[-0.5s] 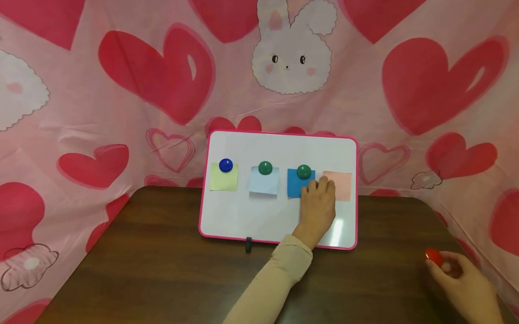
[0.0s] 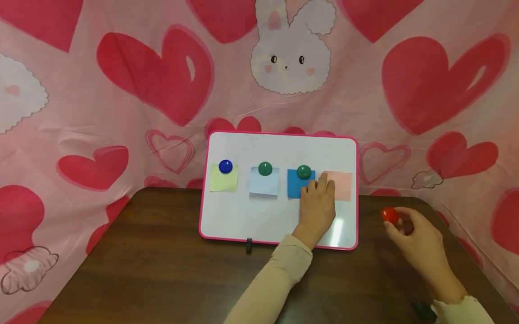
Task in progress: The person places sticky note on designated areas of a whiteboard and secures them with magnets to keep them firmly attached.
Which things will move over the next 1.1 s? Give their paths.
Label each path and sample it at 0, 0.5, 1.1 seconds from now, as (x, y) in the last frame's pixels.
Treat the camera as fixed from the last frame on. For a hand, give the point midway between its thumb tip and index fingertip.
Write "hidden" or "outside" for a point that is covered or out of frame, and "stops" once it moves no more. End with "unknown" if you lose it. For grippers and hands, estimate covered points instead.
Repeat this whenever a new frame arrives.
red round magnet: (390, 216) (354, 176) (340, 172)
right hand: (393, 219) (356, 178) (343, 174)

